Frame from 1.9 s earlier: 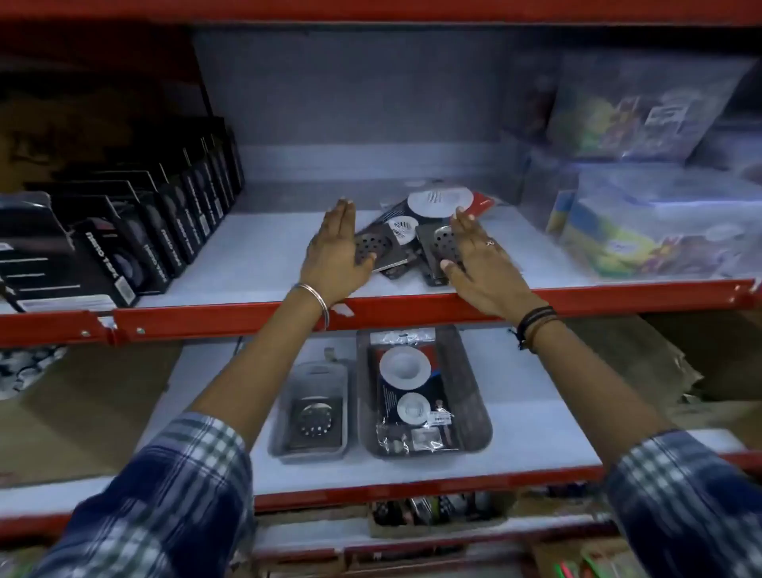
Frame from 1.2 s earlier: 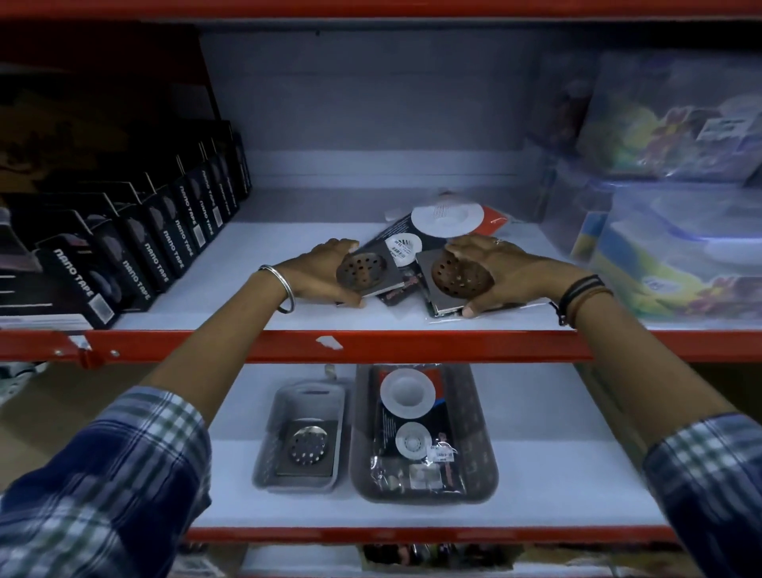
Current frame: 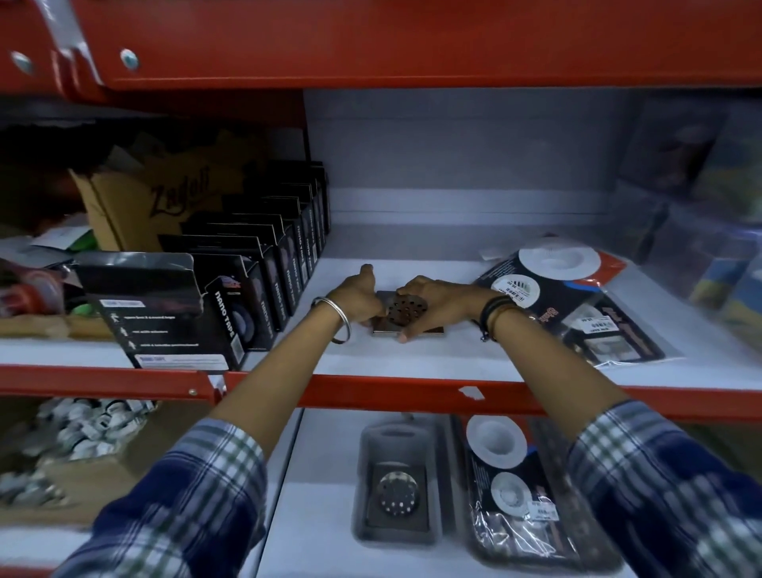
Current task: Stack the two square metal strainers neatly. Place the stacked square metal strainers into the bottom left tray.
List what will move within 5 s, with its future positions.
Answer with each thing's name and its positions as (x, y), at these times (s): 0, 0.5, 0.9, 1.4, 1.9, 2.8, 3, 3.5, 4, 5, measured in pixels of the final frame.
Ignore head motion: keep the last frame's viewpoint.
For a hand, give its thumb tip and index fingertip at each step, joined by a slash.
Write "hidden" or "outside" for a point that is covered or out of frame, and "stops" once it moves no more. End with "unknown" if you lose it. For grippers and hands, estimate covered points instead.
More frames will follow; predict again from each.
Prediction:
square metal strainer: (407, 311) (395, 310) (395, 310) (395, 310) (395, 310) (405, 310) (407, 307) (440, 476) (395, 473) (391, 494)
packaged white round strainers: (538, 279) (538, 284) (567, 269) (569, 302) (568, 315) (560, 310) stops
packaged white round strainers: (605, 330) (594, 336) (624, 346) stops
left hand: (383, 309)/(364, 261) (489, 276)/(464, 258) (532, 294)/(537, 289) (549, 322)/(545, 324) (528, 345)/(529, 348) (355, 338)/(335, 286) (353, 337)/(333, 285) (353, 338)/(334, 289) (346, 341)/(329, 295) (345, 347)/(333, 295)
right hand: (394, 338)/(395, 296) (571, 300)/(601, 304) (618, 281)/(625, 282) (617, 316)/(624, 314) (611, 331)/(620, 311) (403, 338)/(405, 291) (404, 331)/(406, 284) (464, 564)/(417, 435) (396, 512)/(397, 449) (404, 340)/(407, 287)

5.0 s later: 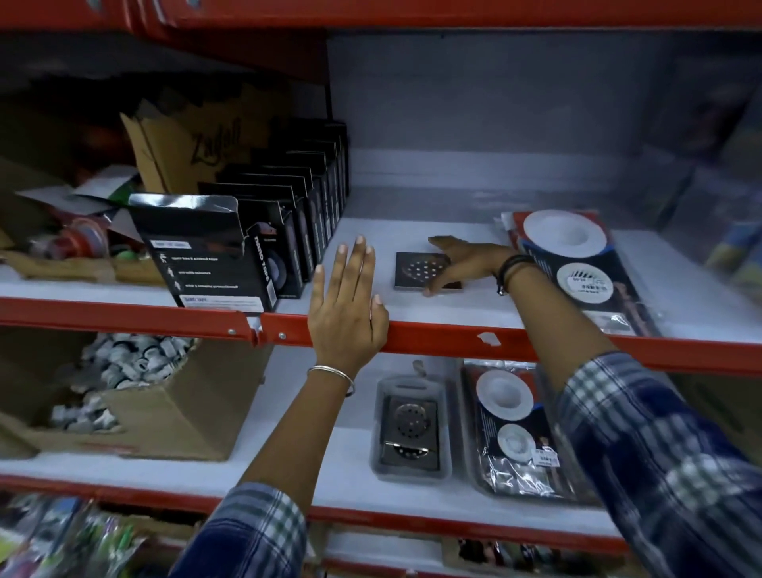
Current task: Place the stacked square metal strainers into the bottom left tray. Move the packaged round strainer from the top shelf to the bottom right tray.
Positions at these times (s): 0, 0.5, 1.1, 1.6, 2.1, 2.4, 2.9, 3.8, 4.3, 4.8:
square metal strainer: (423, 271) (448, 278) (407, 428) (409, 432) (419, 436) stops
packaged white round strainers: (577, 267) (577, 267) (577, 267) (577, 267) (577, 267) (583, 268) (654, 332) (540, 448) (590, 453) (590, 453)
packaged white round strainers: hidden hidden hidden hidden hidden hidden hidden (576, 277) (576, 277) (582, 260)
left hand: (372, 293)/(362, 245) (374, 292)/(363, 247) (370, 295)/(359, 251) (371, 294)/(360, 251) (521, 268)/(503, 248) (561, 272)/(528, 280) (607, 327)/(583, 355) (519, 468)/(500, 442) (606, 326)/(596, 309) (546, 269)/(541, 281)
right hand: (425, 292)/(428, 244) (442, 313)/(440, 254) (408, 461)/(410, 410) (404, 442)/(410, 409) (604, 309)/(602, 286) (621, 281)/(638, 279) (723, 333)/(720, 334) (580, 463)/(584, 446) (705, 319)/(688, 318) (637, 249)/(640, 249)

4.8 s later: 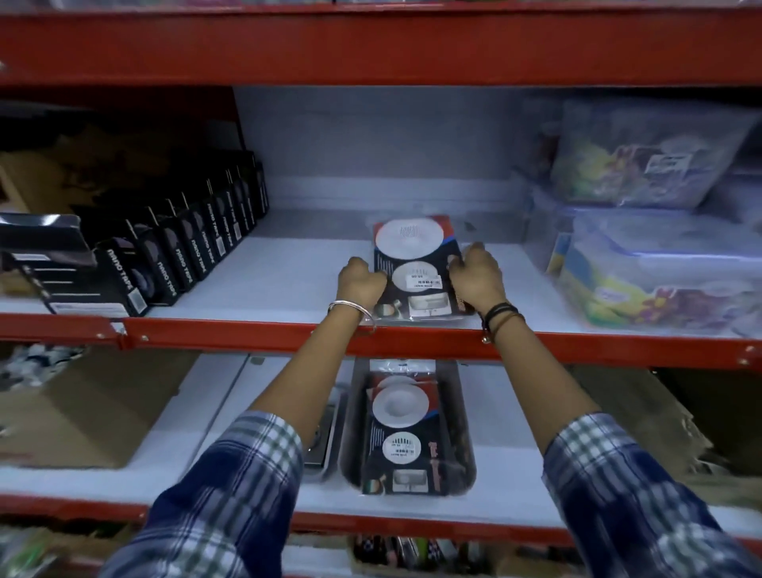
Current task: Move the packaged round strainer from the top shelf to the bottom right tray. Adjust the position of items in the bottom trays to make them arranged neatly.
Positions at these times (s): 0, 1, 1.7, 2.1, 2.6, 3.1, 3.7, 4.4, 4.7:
square metal strainer: (319, 441) (319, 441) (296, 434) (307, 441) (308, 446) (312, 449) (301, 441) (301, 441) (304, 436)
packaged white round strainers: (416, 267) (396, 481) (404, 420) (413, 429) (413, 429) (413, 429) (406, 426) (405, 421) (402, 416)
small gray plastic tray: (324, 436) (324, 436) (324, 436) (324, 436) (324, 436) (324, 436) (324, 436) (324, 436) (303, 426)
left hand: (380, 274)/(376, 285) (354, 495)/(350, 497) (334, 433)/(330, 410) (289, 465)/(304, 409) (284, 467)/(305, 410) (283, 464)/(299, 410) (354, 422)/(352, 401) (390, 446)/(369, 414) (333, 441)/(319, 432)
right hand: (456, 256)/(466, 257) (440, 491)/(448, 476) (396, 420)/(410, 397) (300, 461)/(309, 416) (292, 470)/(299, 414) (302, 472)/(319, 423) (394, 398)/(424, 379) (429, 434)/(454, 424) (391, 458)/(397, 453)

